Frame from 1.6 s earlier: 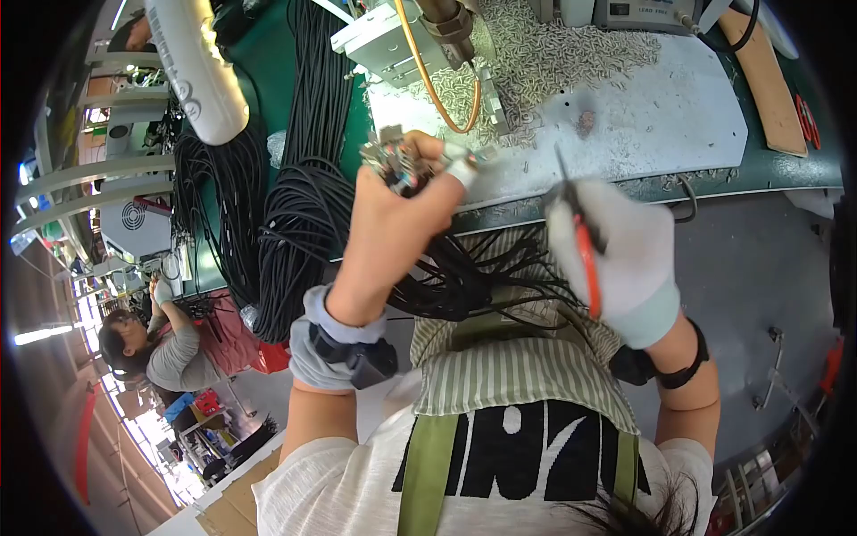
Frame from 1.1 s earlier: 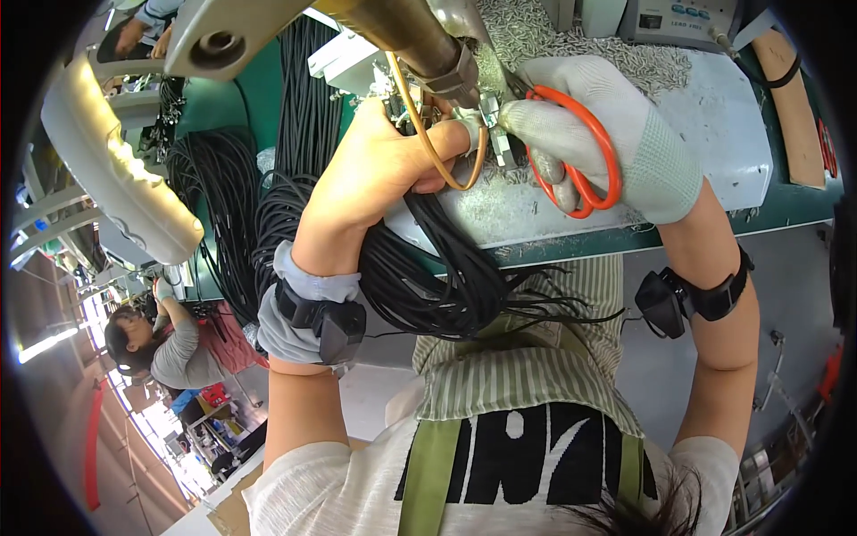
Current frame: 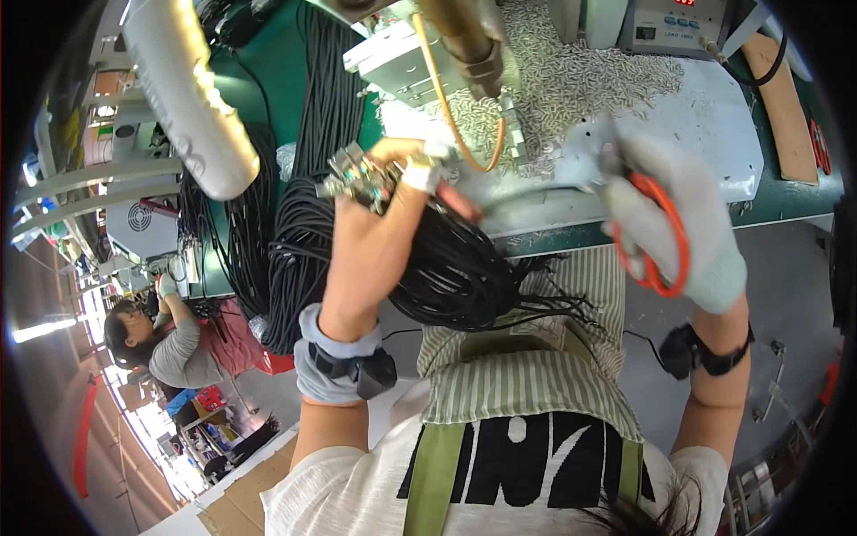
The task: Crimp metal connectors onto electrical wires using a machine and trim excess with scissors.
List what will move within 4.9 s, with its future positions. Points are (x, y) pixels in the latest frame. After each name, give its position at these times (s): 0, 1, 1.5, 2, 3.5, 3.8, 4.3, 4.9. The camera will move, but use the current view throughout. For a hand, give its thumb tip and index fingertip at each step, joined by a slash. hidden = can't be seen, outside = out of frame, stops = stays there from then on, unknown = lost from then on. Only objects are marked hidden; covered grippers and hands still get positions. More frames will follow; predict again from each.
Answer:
red-handled scissors: (643, 208) (596, 291) (622, 306) (588, 322) (564, 118) (566, 113) (568, 115) (606, 241)
bundle of black cables with metal connectors: (402, 208) (490, 288) (518, 365) (469, 273) (450, 210) (456, 213) (466, 230) (474, 248)
left hand: (429, 157)/(434, 156) (546, 306)/(540, 262) (553, 321)/(562, 303) (529, 272)/(523, 248) (485, 130)/(477, 136) (486, 136)/(474, 134) (490, 143)/(485, 121) (503, 256)/(508, 249)
right hand: (611, 185)/(616, 200) (563, 280)/(567, 276) (588, 282)/(583, 311) (587, 278)/(593, 257) (521, 106)/(550, 136) (520, 110)/(552, 139) (523, 124)/(560, 152) (595, 191)/(623, 190)

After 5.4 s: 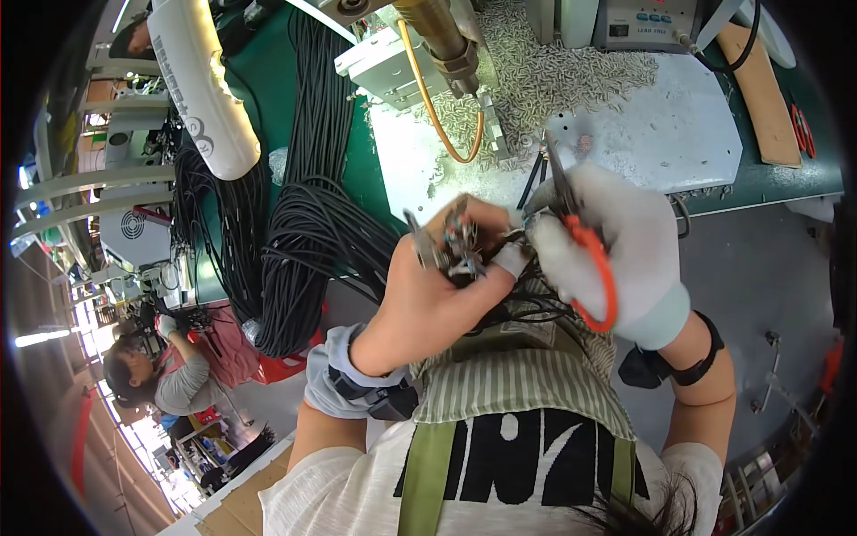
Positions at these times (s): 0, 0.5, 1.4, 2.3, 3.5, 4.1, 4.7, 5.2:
red-handled scissors: (576, 234) (583, 258) (572, 268) (544, 114) (540, 119) (576, 230) (579, 243) (603, 279)
bundle of black cables with metal connectors: (458, 255) (452, 238) (475, 244) (439, 197) (434, 192) (456, 266) (515, 285) (486, 345)
left hand: (510, 262)/(502, 224) (509, 239)/(503, 199) (514, 246)/(503, 230) (464, 126)/(452, 110) (464, 137)/(455, 131) (505, 279)/(504, 241) (506, 284)/(520, 233) (523, 312)/(539, 286)
right hand: (536, 233)/(552, 222) (547, 232)/(561, 220) (578, 242)/(584, 224) (503, 107)/(526, 130) (506, 133)/(523, 135) (536, 236)/(541, 232) (539, 245)/(562, 282) (563, 273)/(570, 268)

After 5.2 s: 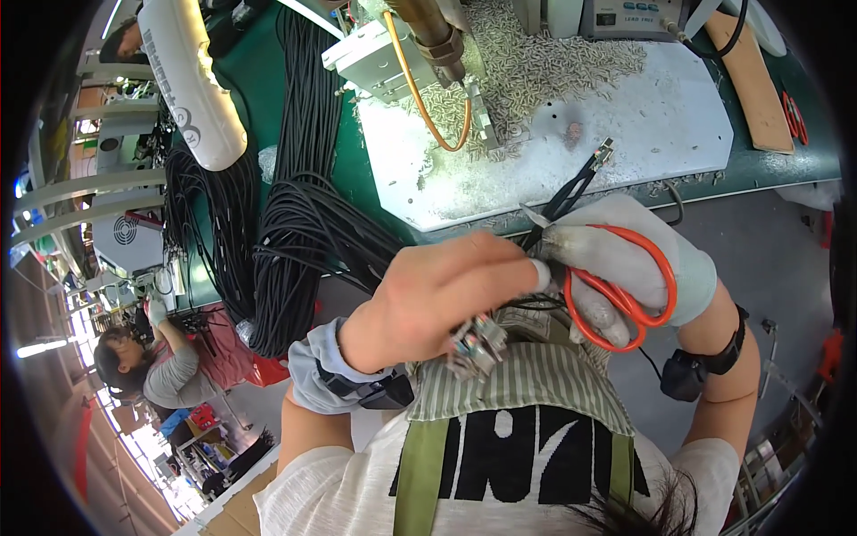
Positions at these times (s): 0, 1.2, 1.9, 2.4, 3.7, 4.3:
red-handled scissors: (596, 265) (581, 268) (564, 274) (554, 270) (566, 246) (527, 101)
bundle of black cables with metal connectors: (479, 335) (466, 241) (448, 221) (436, 206) (425, 191) (423, 182)
left hand: (516, 301)/(530, 274) (520, 243)/(506, 223) (511, 225)/(501, 206) (506, 221)/(495, 202) (487, 202)/(472, 188) (453, 117)/(441, 107)
right hand: (554, 260)/(562, 255) (592, 248)/(596, 231) (551, 253)/(554, 230) (527, 256)/(541, 245) (534, 231)/(545, 236) (486, 94)/(504, 122)

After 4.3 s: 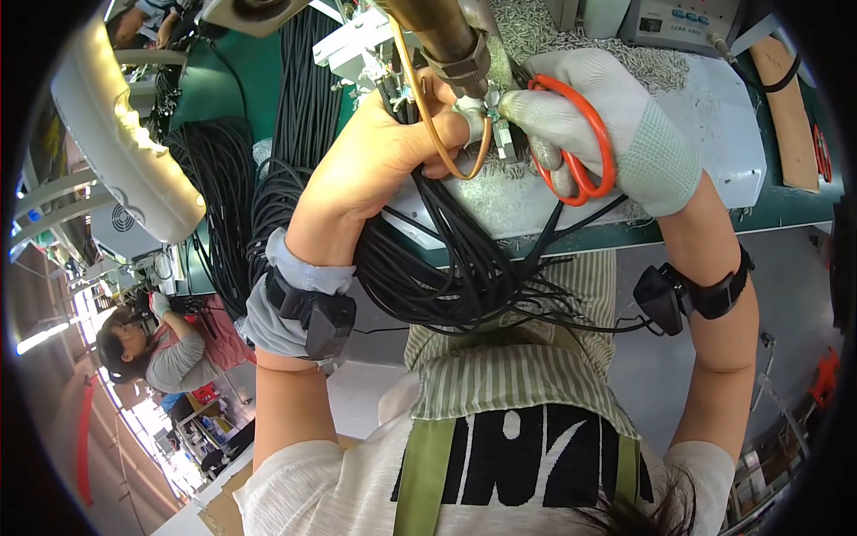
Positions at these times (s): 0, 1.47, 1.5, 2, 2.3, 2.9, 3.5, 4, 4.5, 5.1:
red-handled scissors: (554, 110) (643, 265) (611, 293) (582, 306) (612, 312) (590, 333) (586, 322) (567, 315) (614, 218) (554, 115)
bundle of black cables with metal connectors: (431, 194) (407, 270) (421, 281) (453, 274) (456, 265) (443, 294) (440, 262) (441, 247) (375, 179) (443, 199)
left hand: (468, 122)/(454, 108) (382, 193)/(438, 193) (387, 207)/(448, 205) (521, 308)/(534, 253) (523, 306)/(531, 266) (525, 324)/(534, 292) (528, 269)/(524, 238) (517, 254)/(512, 232) (446, 173)/(447, 168) (467, 133)/(462, 134)
right hand: (508, 98)/(527, 130) (606, 229)/(612, 200) (582, 259)/(588, 218) (527, 295)/(539, 310) (573, 283)/(590, 281) (561, 317)/(561, 301) (569, 313)/(592, 313) (564, 279)/(583, 279) (569, 200)/(582, 202) (510, 116)/(542, 138)

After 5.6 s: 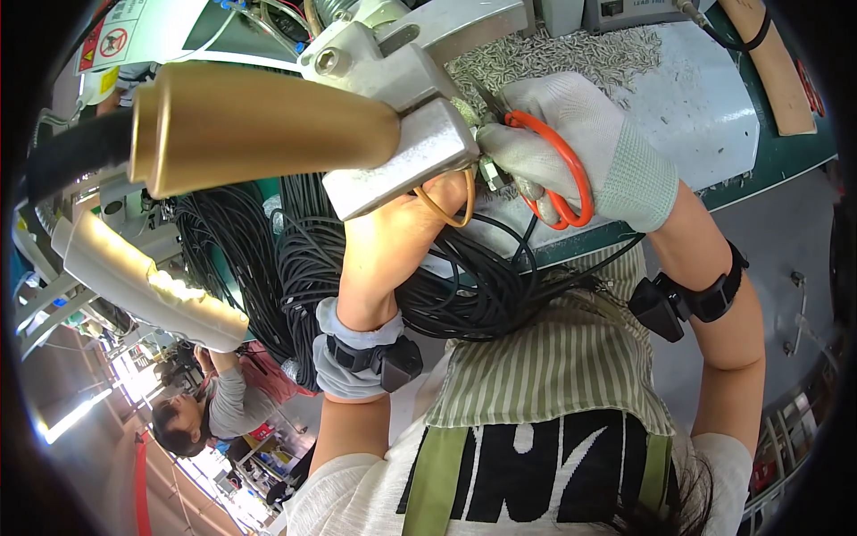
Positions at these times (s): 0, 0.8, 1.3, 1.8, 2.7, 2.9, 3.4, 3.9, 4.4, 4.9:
red-handled scissors: (529, 141) (643, 321) (622, 328) (630, 343) (486, 341) (634, 335) (601, 341) (593, 342) (592, 321) (597, 330)
bundle of black cables with metal connectors: (453, 248) (441, 331) (520, 316) (484, 376) (496, 348) (442, 313) (465, 334) (465, 315) (447, 302) (452, 320)
left hand: (459, 171)/(451, 161) (515, 325)/(510, 269) (546, 337)/(561, 287) (549, 367)/(558, 345) (557, 314)/(547, 288) (525, 303)/(505, 283) (549, 300)/(531, 285) (540, 295)/(527, 272) (535, 286)/(516, 265) (535, 295)/(517, 274)
right hand: (519, 186)/(506, 151) (616, 265)/(621, 226) (582, 327)/(591, 295) (598, 345)/(590, 352) (578, 271)/(580, 222) (630, 288)/(640, 255) (574, 344)/(583, 322) (579, 320)/(588, 302) (556, 319)/(575, 309) (568, 323)/(591, 320)

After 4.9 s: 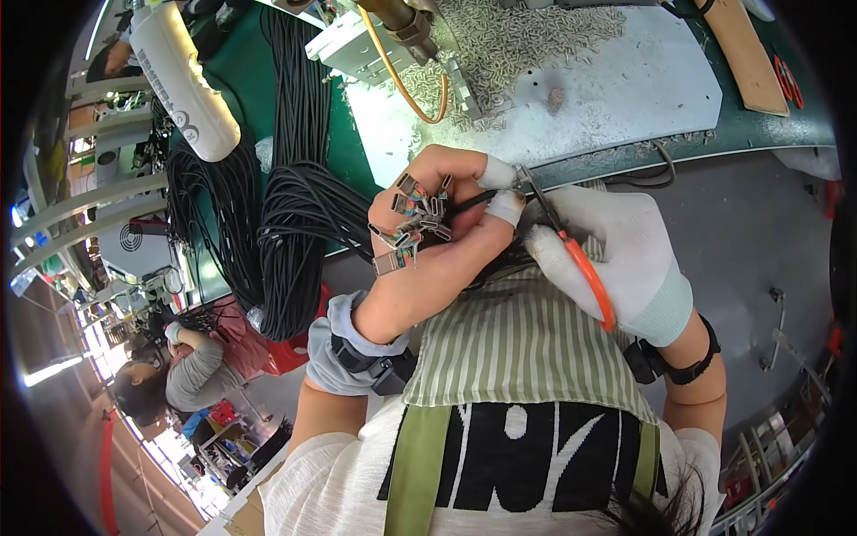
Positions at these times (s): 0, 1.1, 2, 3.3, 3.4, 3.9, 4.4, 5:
red-handled scissors: (568, 245) (563, 226) (505, 90) (561, 225) (561, 232) (571, 242) (561, 274) (549, 254)
bundle of black cables with metal connectors: (423, 221) (387, 175) (430, 166) (445, 255) (454, 258) (419, 258) (427, 219) (435, 205)
left hand: (504, 205)/(487, 175) (441, 174)/(440, 158) (447, 114)/(432, 90) (500, 259)/(498, 242) (503, 265)/(502, 247) (496, 250)/(489, 223) (503, 219)/(486, 201) (496, 209)/(483, 195)
right hand: (537, 233)/(562, 239) (531, 198)/(543, 208) (473, 93)/(488, 103) (527, 231)/(537, 206) (532, 230)/(542, 206) (520, 246)/(537, 231) (552, 257)/(556, 233) (527, 235)/(546, 232)

